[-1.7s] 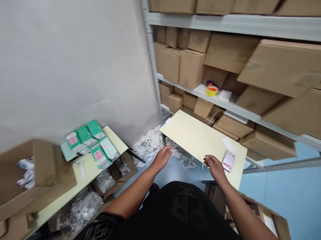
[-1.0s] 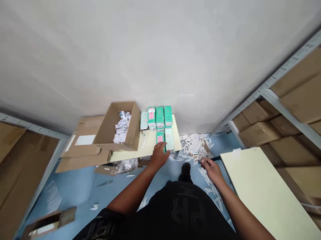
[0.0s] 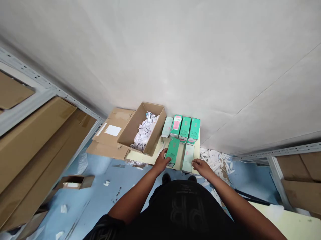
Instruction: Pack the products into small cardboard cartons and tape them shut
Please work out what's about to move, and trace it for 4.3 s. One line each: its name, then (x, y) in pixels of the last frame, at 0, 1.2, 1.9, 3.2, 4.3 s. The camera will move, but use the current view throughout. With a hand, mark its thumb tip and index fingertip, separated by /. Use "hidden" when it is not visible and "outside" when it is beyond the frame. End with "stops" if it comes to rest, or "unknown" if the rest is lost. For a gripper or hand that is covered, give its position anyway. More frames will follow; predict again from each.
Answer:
green product box with white top: (173, 151) outside outside outside outside
left hand: (170, 159)/(169, 149) outside outside outside outside
right hand: (191, 162)/(191, 163) outside outside outside outside

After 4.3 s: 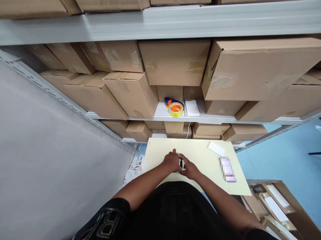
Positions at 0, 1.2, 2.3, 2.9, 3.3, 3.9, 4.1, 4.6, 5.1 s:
green product box with white top: (181, 163) (168, 169) (168, 169) (168, 169) (168, 169) (168, 169) (168, 169) (168, 169) (173, 168)
pale blue bottle: hidden (175, 151) (193, 158) (175, 163) (173, 164) (173, 165) (174, 166) (179, 168) (197, 162)
left hand: (181, 169)/(180, 160) (177, 148)/(176, 143) (188, 166)/(187, 160) (166, 173)/(173, 167) (169, 180)/(169, 164) (162, 171)/(172, 167) (165, 178)/(171, 166) (172, 181)/(176, 169) (175, 171)/(175, 161)
right hand: (180, 173)/(181, 154) (185, 158)/(183, 156) (196, 153)/(192, 147) (177, 159)/(177, 153) (172, 160)/(178, 155) (174, 162)/(175, 156) (173, 161)/(180, 154) (187, 153)/(188, 147) (208, 153)/(209, 147)

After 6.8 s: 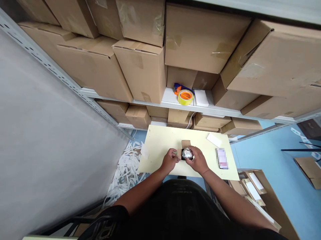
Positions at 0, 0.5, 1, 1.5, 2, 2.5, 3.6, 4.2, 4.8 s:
left hand: (179, 157)/(176, 152) (181, 158)/(180, 153) (184, 157)/(184, 149) (184, 159)/(187, 153) (184, 159)/(186, 156) (184, 158)/(185, 154) (185, 163)/(185, 158) (185, 159)/(187, 158) (186, 160)/(187, 158)
right hand: (188, 157)/(188, 147) (192, 158)/(193, 148) (191, 159)/(190, 152) (191, 160)/(191, 154) (192, 156)/(191, 156) (190, 156)/(191, 156) (191, 158)/(193, 158) stops

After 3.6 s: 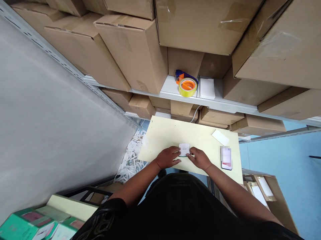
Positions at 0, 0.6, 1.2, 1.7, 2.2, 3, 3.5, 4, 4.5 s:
green product box with white top: (184, 150) (184, 150) (184, 150) (184, 149) (184, 150) (164, 129) (160, 124) stops
blue and orange tape dispenser: (187, 84) (187, 84) (187, 84) (187, 84) (187, 84) (187, 84) (187, 84) (187, 84) (191, 111)
left hand: (180, 159)/(181, 154) (181, 155)/(182, 155) (181, 156)/(183, 155) (180, 155)/(182, 154) (179, 159)/(181, 152) (155, 132)/(156, 124) (151, 127)/(152, 121) (145, 133)/(147, 132) (146, 143)/(148, 142)
right hand: (188, 155)/(190, 156) (187, 153)/(192, 155) (187, 154)/(192, 156) (186, 153)/(192, 155) (187, 154)/(191, 155) (161, 135)/(164, 129) (163, 127)/(164, 124) (175, 119)/(177, 119) unknown

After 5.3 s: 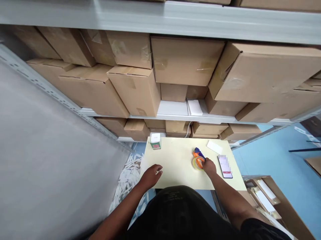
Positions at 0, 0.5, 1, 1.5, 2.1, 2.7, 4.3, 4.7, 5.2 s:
small cardboard carton with white labels: hidden hidden hidden hidden hidden hidden hidden outside (155, 205)
left hand: (161, 171)/(163, 169) (177, 201)/(177, 195) outside unknown
right hand: (203, 161)/(204, 162) (206, 166)/(204, 162) (177, 193)/(176, 183) unknown

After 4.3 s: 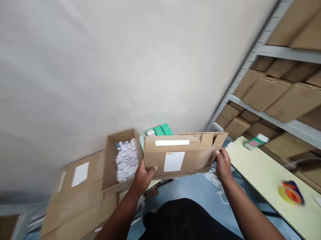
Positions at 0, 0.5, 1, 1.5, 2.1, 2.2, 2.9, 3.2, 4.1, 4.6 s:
blue and orange tape dispenser: (291, 193) (291, 193) (291, 193) hidden hidden hidden (281, 185) (282, 187) (277, 164) (276, 163)
small cardboard carton with white labels: (182, 156) (258, 160) (270, 147) (281, 148) (282, 152) (283, 152) (285, 155) (287, 157) (269, 154) (271, 155)
left hand: (158, 166)/(153, 156) (232, 161)/(228, 151) (244, 147)/(246, 136) (260, 146)/(261, 138) (263, 147)/(260, 139) (264, 147)/(262, 138) (269, 148)/(272, 148) (272, 151)/(278, 154) (266, 153)/(268, 153) (281, 148)/(277, 153)
right hand: (216, 151)/(214, 148) (296, 168)/(281, 163) (298, 156)/(285, 156) unknown

